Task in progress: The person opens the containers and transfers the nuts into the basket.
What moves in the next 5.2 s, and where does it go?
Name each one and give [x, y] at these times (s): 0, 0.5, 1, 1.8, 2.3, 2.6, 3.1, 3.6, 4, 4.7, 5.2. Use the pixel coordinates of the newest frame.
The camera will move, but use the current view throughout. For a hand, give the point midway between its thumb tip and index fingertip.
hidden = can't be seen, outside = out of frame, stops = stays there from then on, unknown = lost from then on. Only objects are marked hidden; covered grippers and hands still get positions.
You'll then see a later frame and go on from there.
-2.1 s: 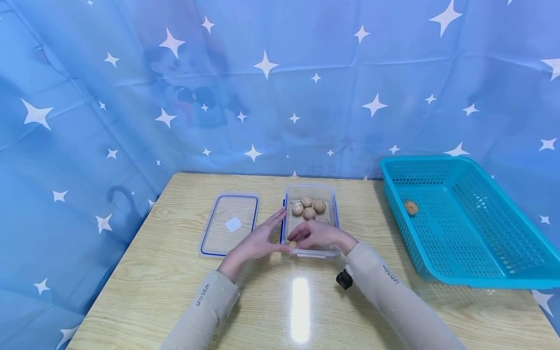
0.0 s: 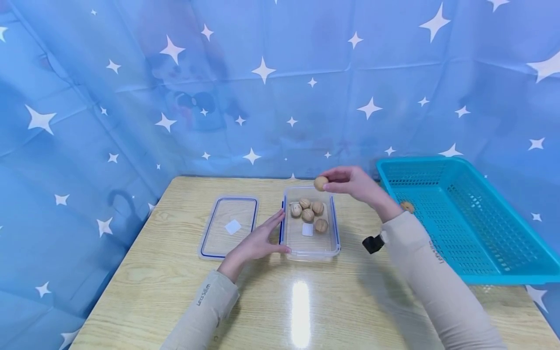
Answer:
tan walnut: [320, 183] [357, 166] [393, 167] [409, 183] [404, 198] [403, 201] stops
right hand: [329, 182] [366, 164] [403, 163] [418, 182] [414, 195] [412, 197] [413, 201] [417, 190] [410, 175] [373, 160] [338, 179]

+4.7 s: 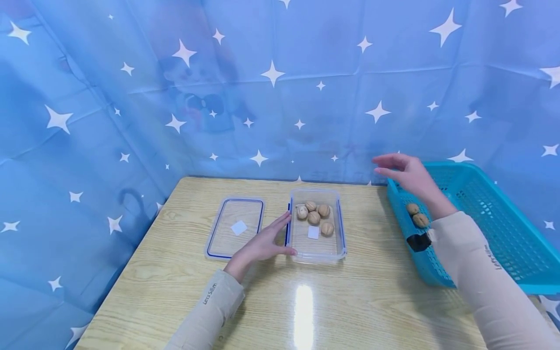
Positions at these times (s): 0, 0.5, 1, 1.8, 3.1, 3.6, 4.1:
pale walnut: [302, 212] [302, 212] [302, 212] [299, 218] [303, 199] [357, 160] [416, 166]
right hand: [381, 163] [346, 182] [316, 204] [306, 216] [312, 198] [365, 160] [425, 165]

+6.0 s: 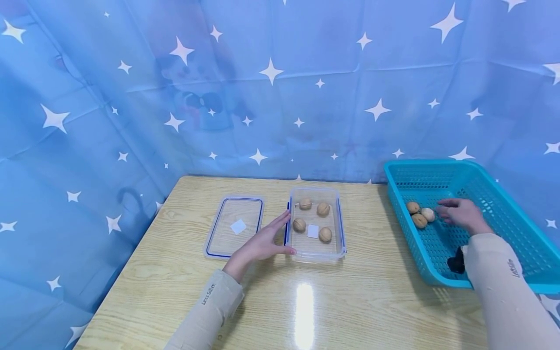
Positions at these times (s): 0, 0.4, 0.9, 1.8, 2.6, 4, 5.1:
tan walnut: [299, 225] [299, 225] [299, 225] [299, 225] [299, 225] [297, 221] [302, 210]

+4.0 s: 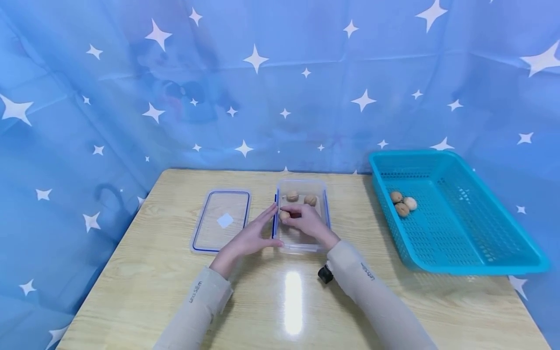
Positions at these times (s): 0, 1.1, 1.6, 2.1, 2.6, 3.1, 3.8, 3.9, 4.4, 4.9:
tan walnut: [284, 214] [289, 203] [364, 164] [416, 152] [422, 175] [412, 191] [407, 192] stops
right hand: [289, 214] [296, 201] [369, 164] [422, 152] [429, 173] [421, 191] [420, 175] [418, 170] [402, 155] [357, 171]

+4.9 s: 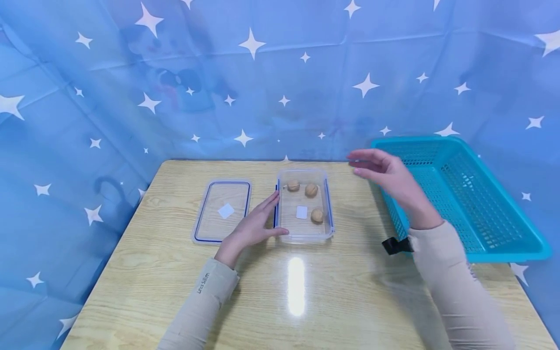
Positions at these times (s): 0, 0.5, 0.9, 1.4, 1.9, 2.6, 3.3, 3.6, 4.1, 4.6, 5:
tan walnut: [317, 216] [303, 218] [292, 220] [285, 221] [285, 220] [291, 204] [384, 139] [418, 135] [431, 163] [421, 186] [420, 188]
right hand: [357, 162] [306, 198] [294, 215] [291, 222] [290, 218] [298, 202] [391, 137] [425, 134] [439, 160] [430, 183] [430, 185]

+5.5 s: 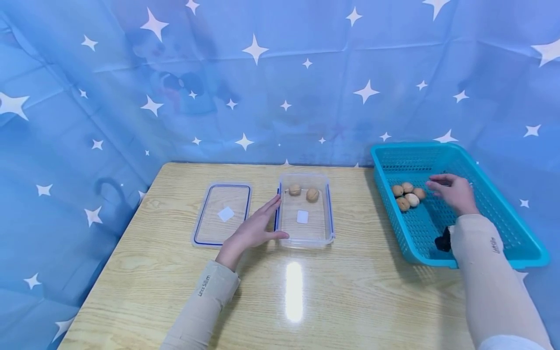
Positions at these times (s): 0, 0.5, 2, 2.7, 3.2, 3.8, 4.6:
tan walnut: [295, 190] [295, 190] [288, 199] [288, 205] [292, 198] [377, 158] [423, 201]
right hand: [435, 180] [417, 154] [294, 200] [294, 207] [298, 198] [384, 157] [432, 200]

